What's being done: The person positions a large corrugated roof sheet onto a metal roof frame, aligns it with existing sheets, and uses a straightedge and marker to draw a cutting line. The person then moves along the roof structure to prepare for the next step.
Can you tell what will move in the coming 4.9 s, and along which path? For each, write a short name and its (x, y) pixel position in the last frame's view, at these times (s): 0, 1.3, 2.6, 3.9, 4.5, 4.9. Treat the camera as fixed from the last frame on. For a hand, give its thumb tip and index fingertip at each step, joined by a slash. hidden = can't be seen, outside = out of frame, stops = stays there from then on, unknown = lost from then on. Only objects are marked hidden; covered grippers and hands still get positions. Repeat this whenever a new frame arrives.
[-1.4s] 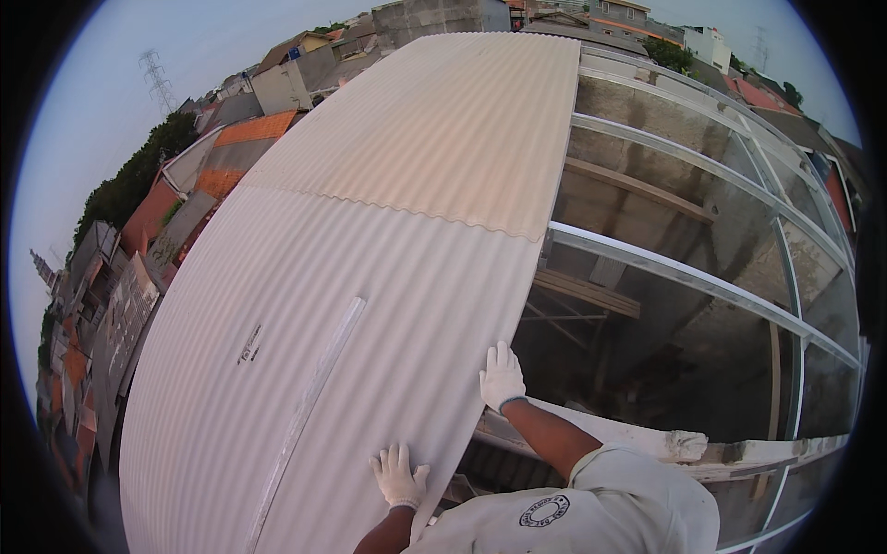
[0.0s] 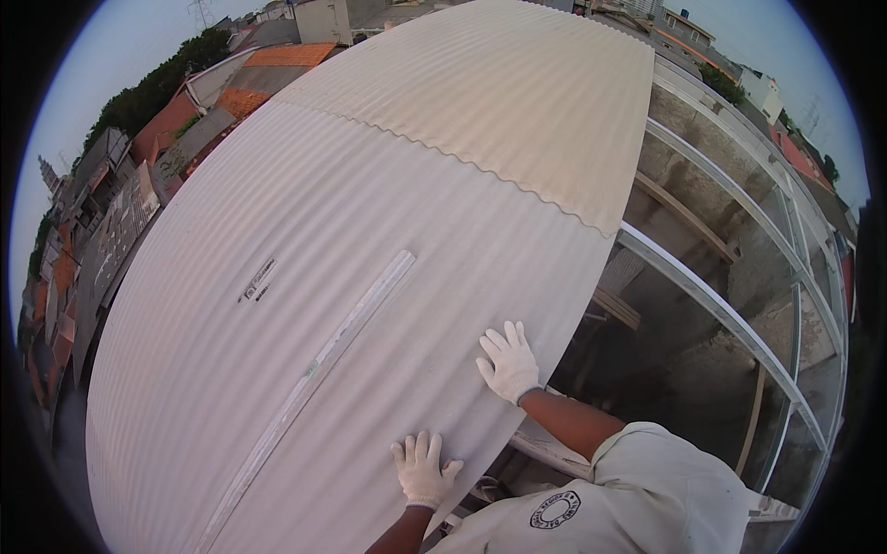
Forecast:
left hand: (457, 464)/(435, 439) outside (454, 505)/(436, 513) (454, 481)/(444, 489) (459, 493)/(452, 502) (461, 489)/(454, 499)
right hand: (480, 361)/(484, 340) (559, 408)/(571, 392) (557, 409)/(569, 395) (461, 385)/(461, 353) (463, 377)/(463, 346) (466, 395)/(446, 365)

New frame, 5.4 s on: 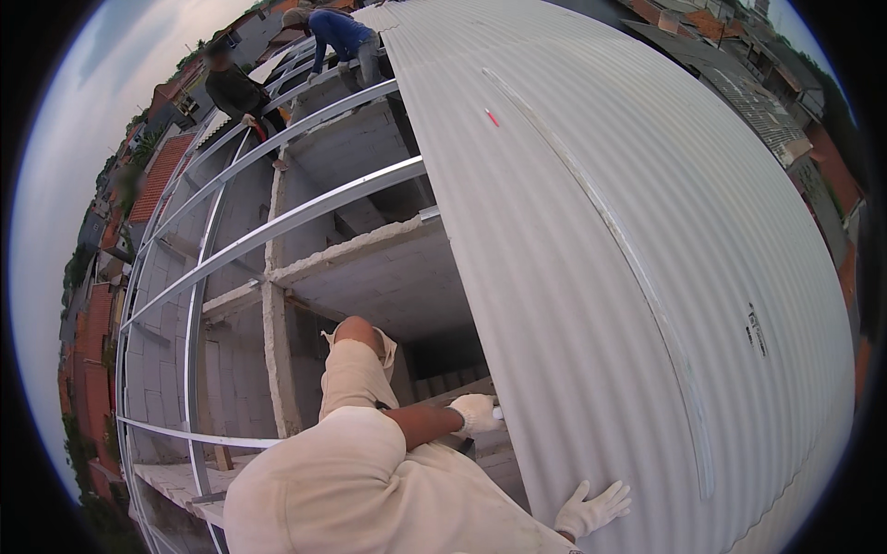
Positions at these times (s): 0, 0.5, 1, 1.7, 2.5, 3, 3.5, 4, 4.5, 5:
long metal straightedge: (624, 253) (624, 253) (624, 253) (624, 253) (624, 253) (621, 273) (603, 244) (615, 222) (607, 218) (605, 231)
red marker: (492, 118) (492, 118) (492, 118) (492, 118) (492, 118) (492, 118) (492, 118) (492, 118) (492, 118) (472, 116)
left hand: (507, 428)/(498, 407) (469, 436)/(471, 413) (464, 422)/(461, 408) (470, 434)/(468, 419) (492, 429)/(487, 401) (487, 436)/(479, 410) (474, 381)/(459, 376) (516, 180)/(506, 163) (499, 130)/(492, 117) (482, 119)/(475, 112)
right hand: (586, 489)/(621, 485) (582, 485)/(619, 484) (596, 481)/(624, 488) (593, 477)/(620, 484) (634, 440)/(667, 436) (681, 431)/(696, 421) (666, 451)/(682, 440) (700, 417)/(717, 402) (705, 446)/(725, 441) (701, 455)/(721, 449)

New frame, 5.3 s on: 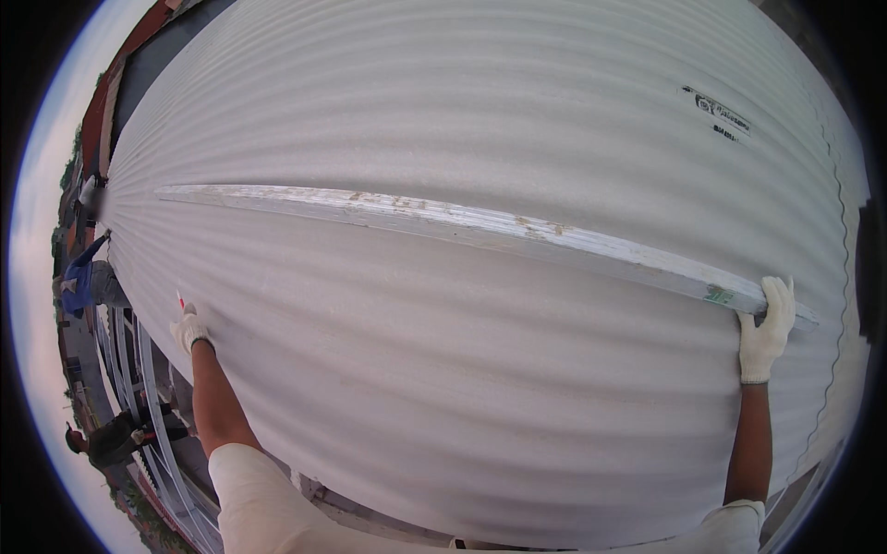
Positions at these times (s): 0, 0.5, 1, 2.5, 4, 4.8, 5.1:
long metal straightedge: (471, 222) (505, 320) (482, 443) (648, 295) (618, 308) (601, 344) (586, 351)
red marker: (182, 302) (325, 422) (370, 550) (626, 533) outside stops
left hand: (186, 301)/(174, 324) (326, 416)/(336, 411) (370, 511)/(385, 503) (598, 525)/(589, 499) (615, 448)/(590, 422) (605, 401)/(575, 383) (603, 397)/(571, 377)
right hand: (750, 308)/(768, 281) (723, 401)/(728, 376) outside/(629, 541) (597, 510)/(612, 481) outside/(528, 533) outside/(525, 549) outside/(523, 552)

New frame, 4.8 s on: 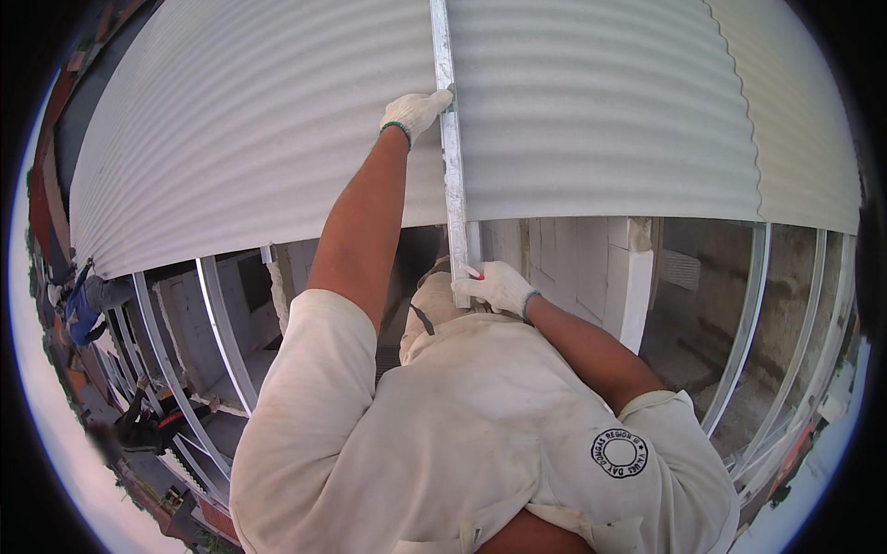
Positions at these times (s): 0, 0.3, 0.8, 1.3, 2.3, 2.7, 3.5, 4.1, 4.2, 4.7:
long metal straightedge: (448, 83) (444, 95) (447, 87) (440, 38) (441, 25) (441, 27) (445, 58) (441, 24) (441, 22) (438, 1)
red marker: (475, 274) (469, 274) (480, 273) (480, 274) (478, 282) (477, 281) (492, 275) (529, 20) outside outside
left hand: (447, 97)/(436, 110) (445, 95)/(432, 109) (447, 97)/(432, 109) (446, 84)/(421, 80) (473, 78)/(436, 60) (472, 79)/(436, 60) (462, 70)/(443, 59) (455, 72)/(433, 64) (455, 74)/(433, 66) (460, 91)/(434, 79)
right hand: (454, 287)/(469, 292) (449, 286)/(467, 294) (457, 287)/(468, 292) (459, 289)/(473, 295) (456, 296)/(468, 297) (454, 296)/(471, 298) (473, 284)/(483, 286) (519, 10)/(522, 19) outside outside

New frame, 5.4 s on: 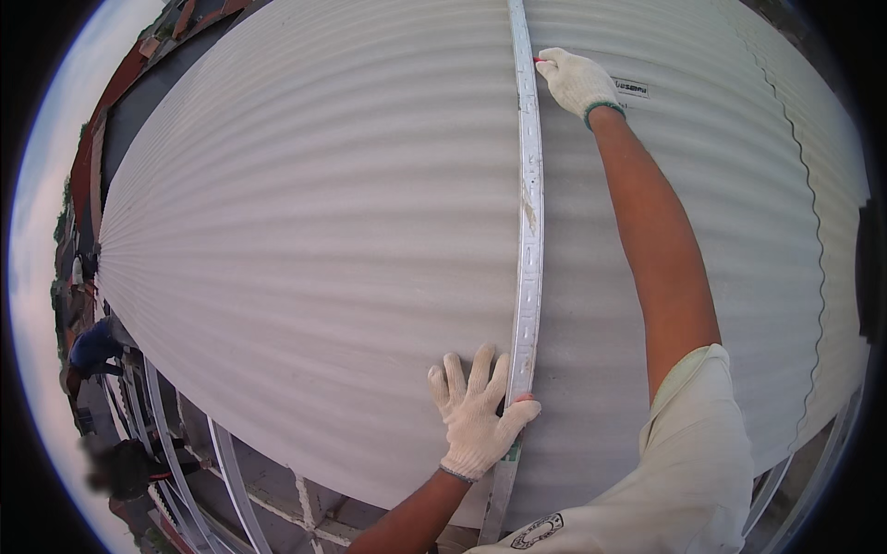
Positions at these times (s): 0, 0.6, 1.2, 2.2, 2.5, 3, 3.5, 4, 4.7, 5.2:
long metal straightedge: (531, 229) (525, 340) (519, 332) (378, 259) (356, 199) (360, 243) (360, 286) (371, 330) (371, 330) (396, 278)
red marker: (538, 60) (544, 337) (506, 535) (585, 538) (610, 497) (609, 395) (589, 413) (520, 416) (535, 409) (511, 414)
left hand: (534, 403)/(504, 363) (526, 369)/(504, 331) (520, 360)/(506, 331) (386, 359)/(365, 331) (367, 325)/(342, 294) (376, 437)/(334, 399) (382, 460)/(330, 424) (530, 407)/(514, 386) (513, 389)/(498, 369) (405, 397)/(387, 356)
right hand: (542, 62)/(544, 57) (538, 361)/(546, 338) (496, 553)/(499, 540) outside/(573, 542) (573, 521)/(591, 508) (577, 426)/(597, 403) (582, 443)/(609, 418) (597, 496)/(626, 477) (632, 547)/(636, 537) (632, 548)/(628, 539)

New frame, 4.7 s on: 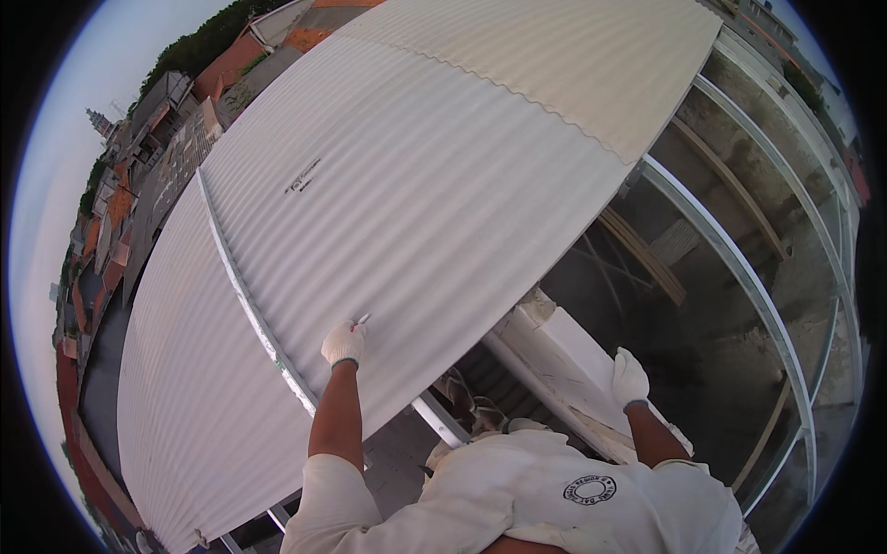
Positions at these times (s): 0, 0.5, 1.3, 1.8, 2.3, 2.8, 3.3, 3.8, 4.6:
long metal straightedge: (248, 309) (250, 297) (249, 310) (254, 328) (259, 331) (261, 331) (261, 331) (261, 331) (251, 299)
red marker: (362, 320) (351, 330) (351, 330) (351, 330) (351, 330) (351, 330) (358, 329) (363, 329) (403, 260)
left hand: (362, 327)/(354, 327) (322, 374)/(298, 358) (344, 422)/(320, 428) (360, 427)/(345, 436) (372, 411)/(347, 421) (374, 426)/(347, 428) (362, 341)/(350, 331) (365, 342)/(361, 346) (324, 381)/(293, 382)
right hand: (618, 357)/(621, 350) (613, 357)/(611, 357) (613, 353)/(610, 355) (620, 345)/(619, 351) (623, 339)/(626, 335) (486, 308)/(482, 283) (372, 321)/(377, 314) (371, 321)/(379, 317) (419, 280)/(414, 268)

